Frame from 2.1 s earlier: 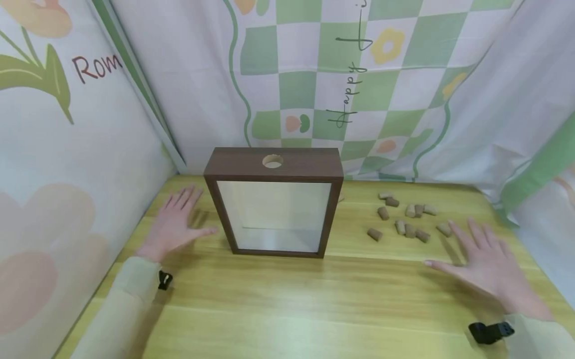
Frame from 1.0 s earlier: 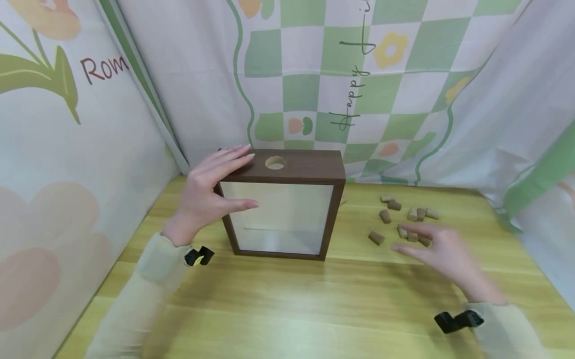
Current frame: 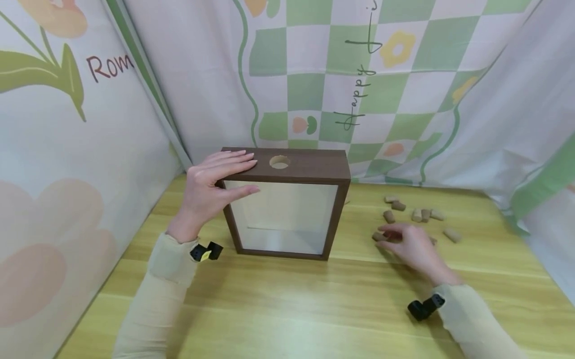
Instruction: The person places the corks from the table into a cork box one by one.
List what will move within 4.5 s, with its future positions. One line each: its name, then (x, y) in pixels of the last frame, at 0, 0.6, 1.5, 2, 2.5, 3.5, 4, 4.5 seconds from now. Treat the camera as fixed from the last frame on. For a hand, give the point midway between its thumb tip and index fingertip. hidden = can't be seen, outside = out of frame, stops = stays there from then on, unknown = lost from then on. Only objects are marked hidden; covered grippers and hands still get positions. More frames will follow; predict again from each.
brown cork: (379, 237) (380, 234) (366, 156) (300, 143) (256, 243) stops
right hand: (390, 236) (394, 233) (384, 157) (316, 144) (296, 151) (363, 150) (358, 188) (357, 197)

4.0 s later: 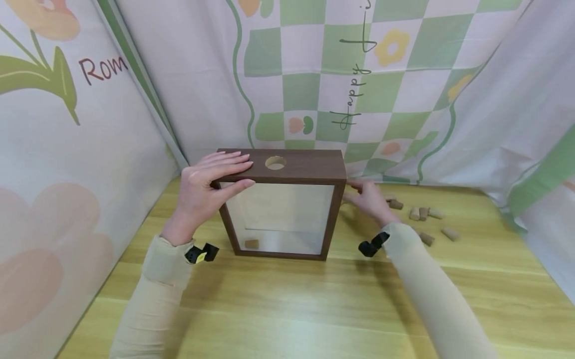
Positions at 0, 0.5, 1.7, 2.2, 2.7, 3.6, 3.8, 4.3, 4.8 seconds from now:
pale cork: hidden hidden (349, 190) (350, 160) (345, 121) (279, 154) (278, 162) (258, 235) (258, 235)
right hand: (355, 187) (355, 196) (362, 188) (365, 160) (366, 123) (297, 150) (294, 154) (306, 153) (347, 149)

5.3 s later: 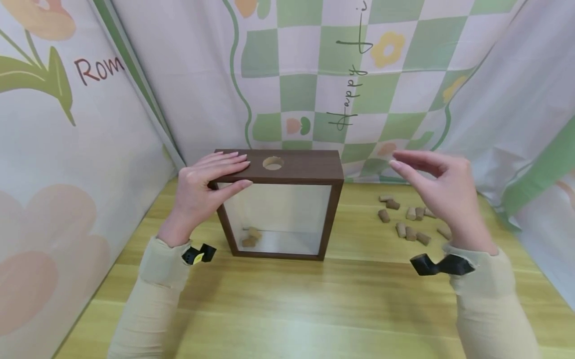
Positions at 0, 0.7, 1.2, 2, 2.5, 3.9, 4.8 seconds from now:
brown cork: (423, 238) (423, 238) (423, 238) (423, 236) (430, 219) (362, 170) (281, 150)
right hand: (406, 161) (446, 206) (441, 233) (440, 235) (450, 222) (386, 176) (303, 152)

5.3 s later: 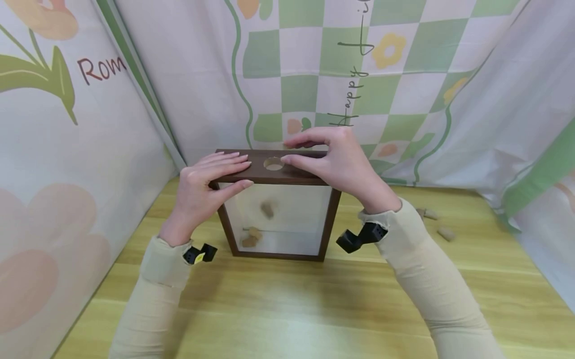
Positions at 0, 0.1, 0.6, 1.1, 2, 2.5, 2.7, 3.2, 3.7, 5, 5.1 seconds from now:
light tan cork: (446, 233) (446, 233) (446, 233) (446, 233) (446, 233) (446, 233) (448, 234) (449, 234) (446, 220) (391, 177) (383, 174)
right hand: (296, 154) (298, 153) (326, 154) (382, 162) (461, 206) (463, 229) (462, 232) (463, 234) (463, 223) (414, 185) (407, 183)

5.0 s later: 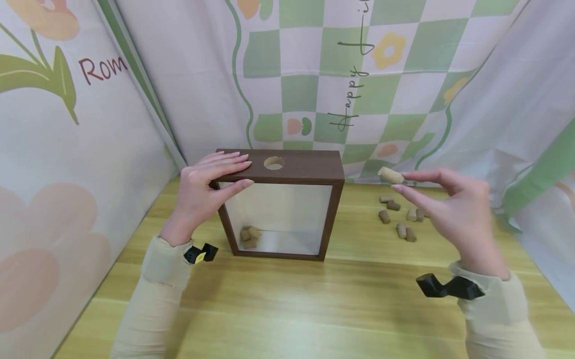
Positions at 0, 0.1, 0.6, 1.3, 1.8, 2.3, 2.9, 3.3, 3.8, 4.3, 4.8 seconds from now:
light tan cork: (391, 177) (383, 173) (334, 164) (284, 149) (252, 236) stops
right hand: (414, 184) (407, 183) (359, 171) (304, 149) (294, 149) (313, 152) (376, 158) (411, 178) (425, 211) (422, 230) (420, 231)

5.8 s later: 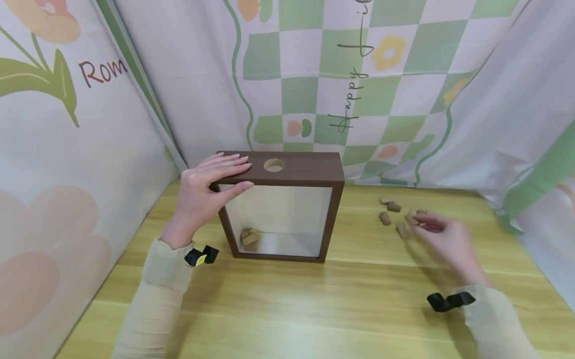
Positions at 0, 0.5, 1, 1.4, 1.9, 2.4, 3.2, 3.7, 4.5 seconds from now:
brown cork: (411, 219) (395, 208) (382, 187) (363, 165) (340, 144) (292, 147) (274, 228) stops
right hand: (424, 221) (409, 212) (395, 191) (381, 171) (360, 150) (311, 146) (293, 149) (327, 147) (401, 170)

